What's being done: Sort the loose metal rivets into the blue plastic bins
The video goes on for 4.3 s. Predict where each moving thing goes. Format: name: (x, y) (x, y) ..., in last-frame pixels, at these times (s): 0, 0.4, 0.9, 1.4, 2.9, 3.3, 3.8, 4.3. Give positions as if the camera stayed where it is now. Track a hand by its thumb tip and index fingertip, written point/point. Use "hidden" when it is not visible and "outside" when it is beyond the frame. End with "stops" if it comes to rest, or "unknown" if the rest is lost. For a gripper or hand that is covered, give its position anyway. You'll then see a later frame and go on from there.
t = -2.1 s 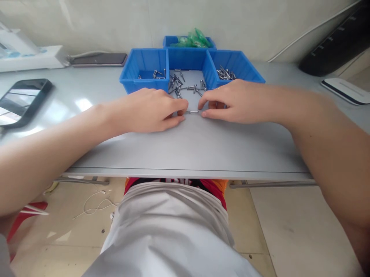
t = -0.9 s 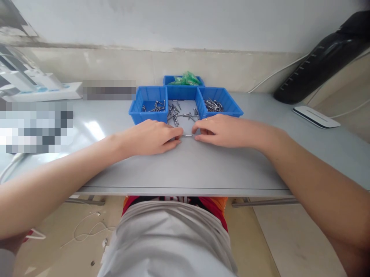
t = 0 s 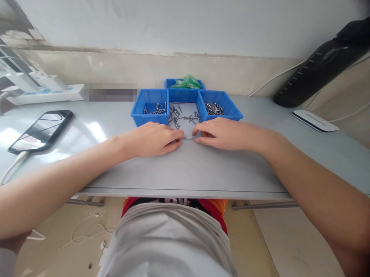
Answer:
right hand: (198, 140)/(197, 141) (198, 140)/(197, 141) (197, 140)/(198, 142) (196, 139)/(198, 141) (187, 140)/(191, 143) stops

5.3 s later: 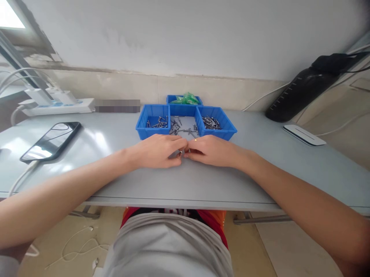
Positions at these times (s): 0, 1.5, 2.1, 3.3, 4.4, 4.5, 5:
left hand: (178, 155)/(179, 155) (180, 151)/(173, 151) (159, 117)/(151, 120) (176, 147)/(172, 147) (178, 150)/(174, 150) (176, 149)/(173, 151) (182, 148)/(180, 147)
right hand: (187, 156)/(188, 158) (188, 148)/(194, 153) (186, 149)/(180, 143) (190, 149)/(187, 150) (188, 142)/(189, 146) (188, 145)/(189, 149) (184, 148)/(189, 154)

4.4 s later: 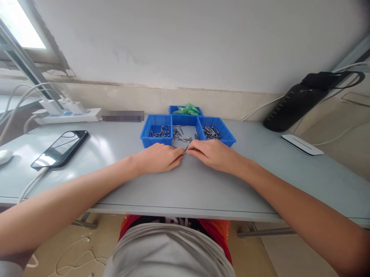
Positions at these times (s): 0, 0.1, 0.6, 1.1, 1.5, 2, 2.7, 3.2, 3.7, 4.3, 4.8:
silver metal rivet: (186, 152) (186, 152) (186, 154) (184, 156) (186, 154) (187, 155) (186, 152) (187, 156) (185, 156) (182, 159) (186, 158)
left hand: (180, 158)/(177, 158) (179, 157)/(176, 159) (185, 156)/(183, 155) (181, 157)/(179, 158) (182, 156)/(176, 157) (184, 155)/(177, 157) (180, 156)/(176, 157) (184, 157)/(179, 158) (181, 158)/(174, 161) (177, 161)/(170, 165) (184, 156)/(184, 160)
right hand: (190, 151)/(191, 154) (191, 153)/(192, 158) (187, 156)/(192, 162) (188, 161)/(190, 162) (189, 156)/(193, 161) (189, 157)/(197, 162) (191, 150)/(196, 158) (187, 158)/(193, 165) (188, 157)/(195, 164) (191, 156)/(196, 164) (187, 159)/(195, 166)

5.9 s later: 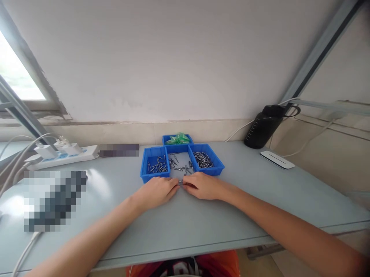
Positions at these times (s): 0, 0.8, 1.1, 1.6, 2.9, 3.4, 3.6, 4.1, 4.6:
left hand: (178, 186)/(173, 190) (180, 187)/(174, 191) (178, 186)/(173, 190) (181, 186)/(177, 188) (176, 187)/(175, 182) (179, 190)/(178, 188) (182, 191)/(179, 190) (182, 190)/(180, 186) (181, 190)/(176, 191)
right hand: (186, 185)/(190, 190) (186, 181)/(193, 188) (186, 183)/(187, 186) (185, 187)/(191, 192) (210, 160)/(197, 154) (188, 189)/(186, 188) (186, 188)/(190, 192) (191, 187)/(192, 192) (195, 190)/(196, 193)

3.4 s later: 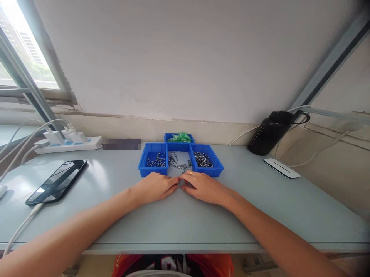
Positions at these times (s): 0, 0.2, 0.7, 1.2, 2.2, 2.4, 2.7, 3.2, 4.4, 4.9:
left hand: (175, 186)/(174, 185) (178, 187)/(175, 187) (178, 187)/(176, 183) (176, 187)/(172, 188) (177, 186)/(174, 186) (176, 186)/(173, 187) (176, 187)/(174, 188) (178, 187)/(175, 188) (181, 188)/(179, 186) (180, 188)/(181, 189)
right hand: (184, 186)/(182, 186) (182, 186)/(186, 189) (187, 185)/(188, 190) (191, 188)/(191, 191) (186, 187)/(187, 191) stops

